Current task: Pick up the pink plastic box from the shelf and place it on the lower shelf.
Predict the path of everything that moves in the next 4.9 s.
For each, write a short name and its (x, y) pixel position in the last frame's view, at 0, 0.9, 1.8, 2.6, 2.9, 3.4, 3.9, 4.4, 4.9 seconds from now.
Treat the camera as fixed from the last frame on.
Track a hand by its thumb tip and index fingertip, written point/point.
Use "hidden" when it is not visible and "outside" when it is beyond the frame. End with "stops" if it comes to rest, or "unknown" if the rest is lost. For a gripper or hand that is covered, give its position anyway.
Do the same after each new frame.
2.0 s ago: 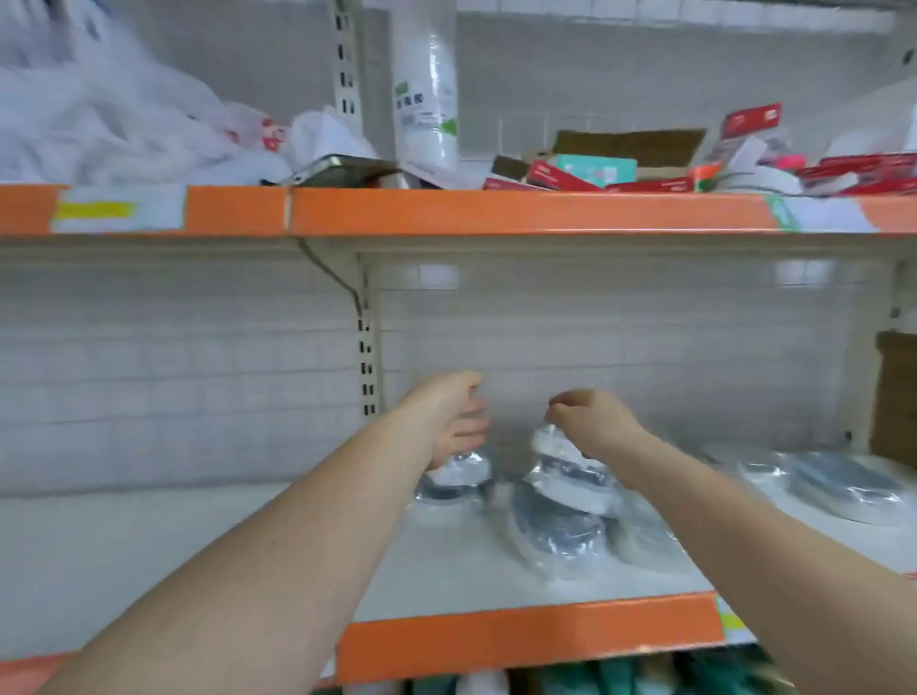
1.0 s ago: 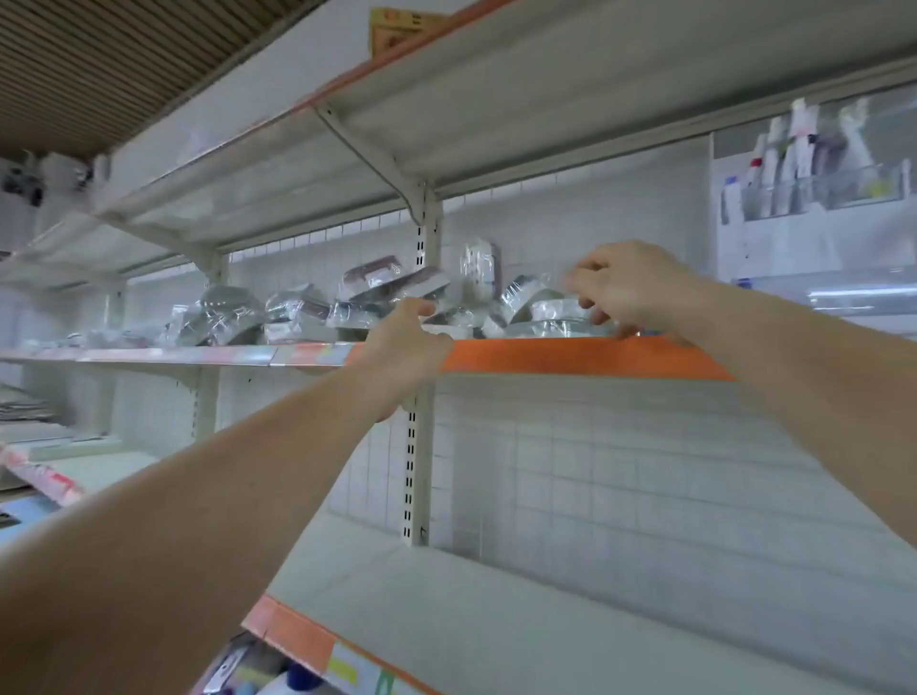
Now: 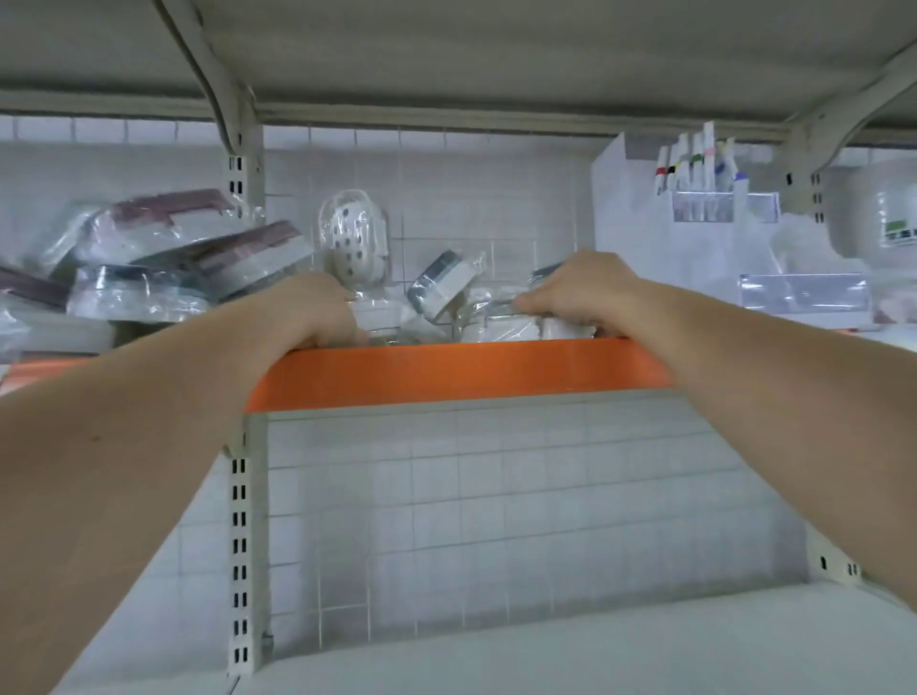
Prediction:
white perforated soap box in plastic wrap: (370, 318) outside outside hidden hidden hidden hidden hidden outside
white soap box with pale lid: (516, 324) outside outside hidden hidden hidden hidden hidden outside
blue-lidded wrapped soap box: (136, 294) (136, 294) (136, 294) (136, 294) (136, 294) (184, 298) (208, 286) (116, 230) (423, 274)
pink-lidded wrapped soap box: (165, 228) (165, 228) (165, 228) (165, 228) (165, 228) (157, 222) (213, 159) (307, 180) (749, 248)
left hand: (371, 338)/(344, 318) outside outside (648, 544)/(649, 450) (98, 426)/(153, 312) (172, 314)/(187, 240) (159, 275)/(165, 242) (74, 262)/(53, 160) (400, 347)/(394, 206)
right hand: (509, 300)/(549, 311) outside outside (686, 547)/(639, 526) (268, 354)/(273, 331) (190, 244)/(119, 147) (249, 170)/(214, 114) (329, 210)/(316, 111) (902, 286)/(821, 139)

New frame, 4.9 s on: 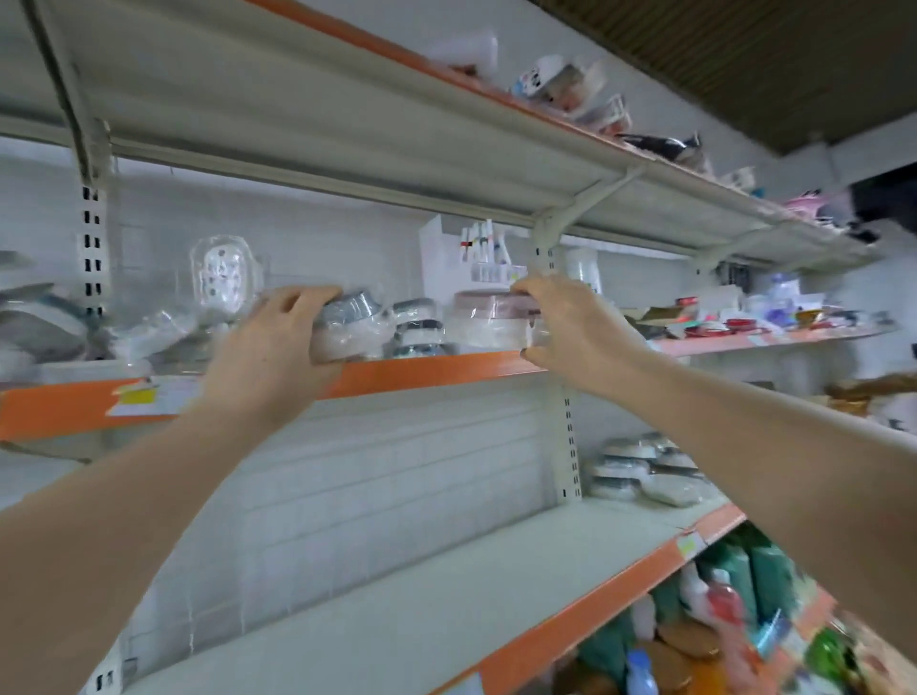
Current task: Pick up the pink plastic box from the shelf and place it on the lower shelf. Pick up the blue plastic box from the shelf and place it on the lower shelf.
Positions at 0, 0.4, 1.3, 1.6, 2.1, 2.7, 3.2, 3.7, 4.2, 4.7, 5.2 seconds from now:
blue-lidded wrapped soap box: (348, 325) (676, 345) (728, 414) (721, 407) hidden hidden hidden hidden hidden hidden hidden
pink-lidded wrapped soap box: (491, 320) (781, 344) (779, 422) (756, 415) (720, 415) hidden hidden hidden hidden hidden hidden
pink soap box with white base: hidden hidden hidden hidden hidden hidden (480, 349) (350, 347) (307, 356) (313, 353) (300, 295)
blue ribbed soap box: (310, 314) (310, 314) (310, 314) (310, 314) (310, 314) (310, 314) (310, 314) (310, 314) (307, 320) (322, 315) (394, 259)
left hand: (341, 364)/(334, 290) (658, 375)/(656, 316) (723, 422)/(721, 394) (715, 415)/(710, 392) (704, 406)/(688, 389) (613, 416)/(593, 389) (483, 370)/(446, 342) (375, 346)/(324, 324) (307, 367)/(288, 350) (325, 358)/(286, 356) (285, 258)/(281, 301)
right hand: (529, 338)/(509, 283) (806, 354)/(776, 308) (795, 436)/(786, 412) (767, 424)/(758, 411) (722, 417)/(708, 412) (640, 425)/(615, 412) (516, 334)/(492, 313) (366, 288)/(336, 267) (326, 331)/(290, 281) (315, 332)/(333, 295) (384, 276)/(412, 225)

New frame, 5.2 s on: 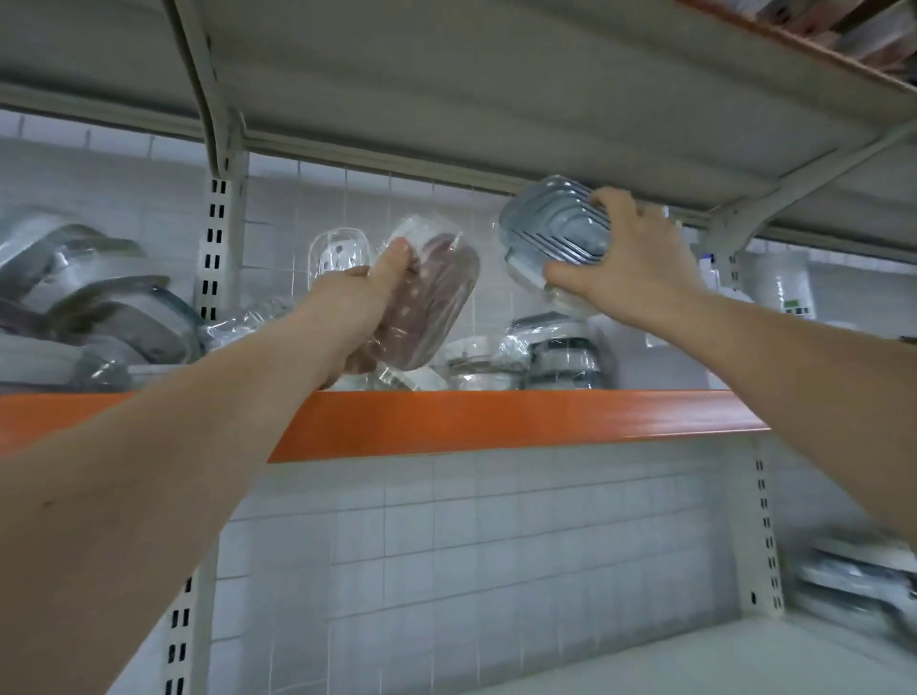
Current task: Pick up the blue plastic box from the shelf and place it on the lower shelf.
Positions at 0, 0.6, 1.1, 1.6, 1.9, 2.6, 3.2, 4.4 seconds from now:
pink soap box with white base: (423, 292) (824, 301) outside (881, 622) (802, 595) (771, 573) (847, 616) hidden
blue ribbed soap box: (557, 241) outside outside outside outside (881, 498) (892, 514) (892, 514)
left hand: (408, 233)/(398, 300) (810, 256)/(871, 329) outside (906, 634)/(910, 634) (830, 592)/(817, 593) (834, 584)/(795, 559) (898, 603)/(876, 579) (170, 358)/(171, 293)
right hand: (542, 264)/(586, 191) outside outside outside outside (900, 506)/(903, 481) (900, 513)/(872, 505) (466, 304)/(435, 270)

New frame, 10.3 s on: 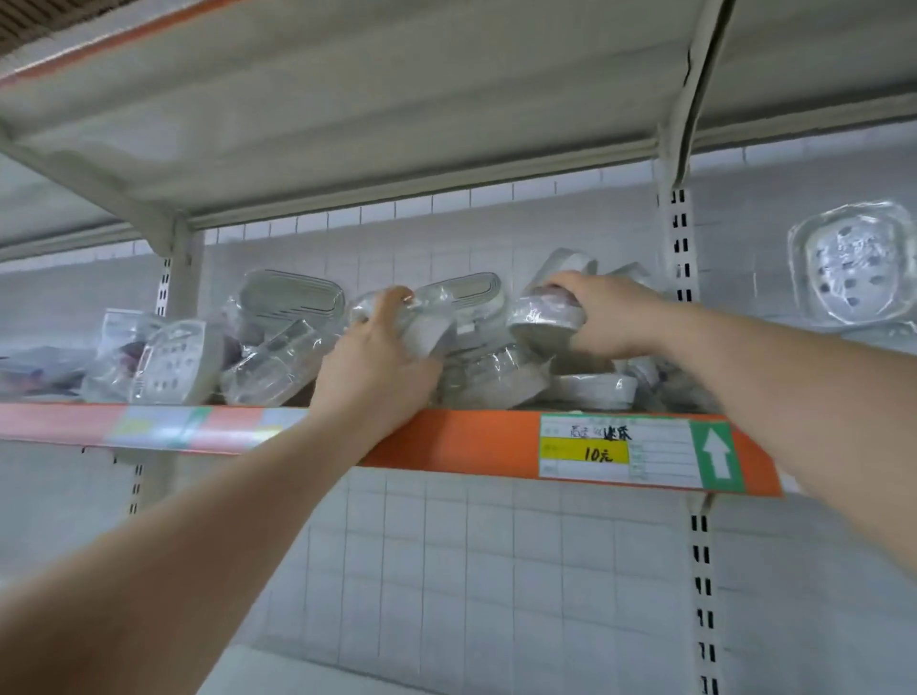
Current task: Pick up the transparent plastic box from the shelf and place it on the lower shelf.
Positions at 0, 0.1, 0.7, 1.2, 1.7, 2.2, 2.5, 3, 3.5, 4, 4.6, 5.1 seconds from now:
translucent pale wrapped soap box: (401, 324) (408, 299) outside hidden hidden hidden hidden hidden hidden hidden hidden hidden
pink-lidded wrapped soap box: (549, 318) (568, 317) hidden hidden hidden hidden hidden hidden hidden hidden hidden hidden
left hand: (446, 332)/(411, 280) (444, 307)/(402, 245) outside unknown
right hand: (568, 340)/(538, 278) (583, 323)/(562, 263) unknown

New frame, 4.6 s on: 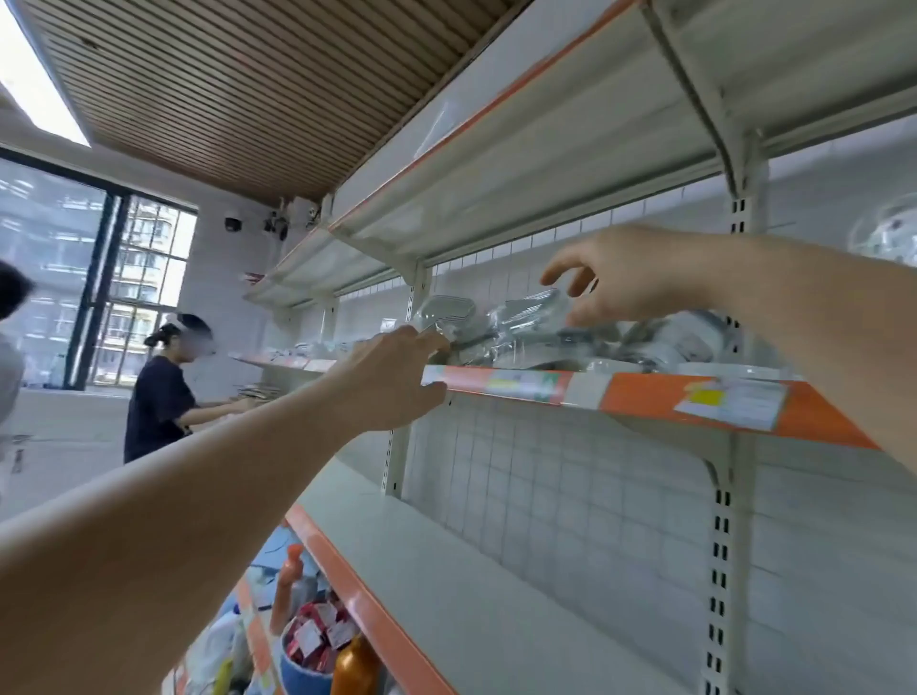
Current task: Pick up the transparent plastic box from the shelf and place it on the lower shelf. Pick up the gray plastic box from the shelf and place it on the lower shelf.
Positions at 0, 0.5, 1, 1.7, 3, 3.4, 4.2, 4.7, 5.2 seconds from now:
clear-wrapped gray soap box: hidden (427, 339) (432, 332) (451, 309) hidden hidden hidden hidden hidden
gray-lidded white soap box: hidden (496, 354) (493, 350) (574, 300) hidden hidden hidden hidden hidden
left hand: (446, 380)/(450, 344) (431, 353)/(428, 316) (438, 342)/(431, 312) (465, 329)/(455, 282) unknown
right hand: (550, 319)/(530, 284) (506, 362)/(489, 323) (485, 366)/(484, 322) (572, 309)/(572, 227) unknown

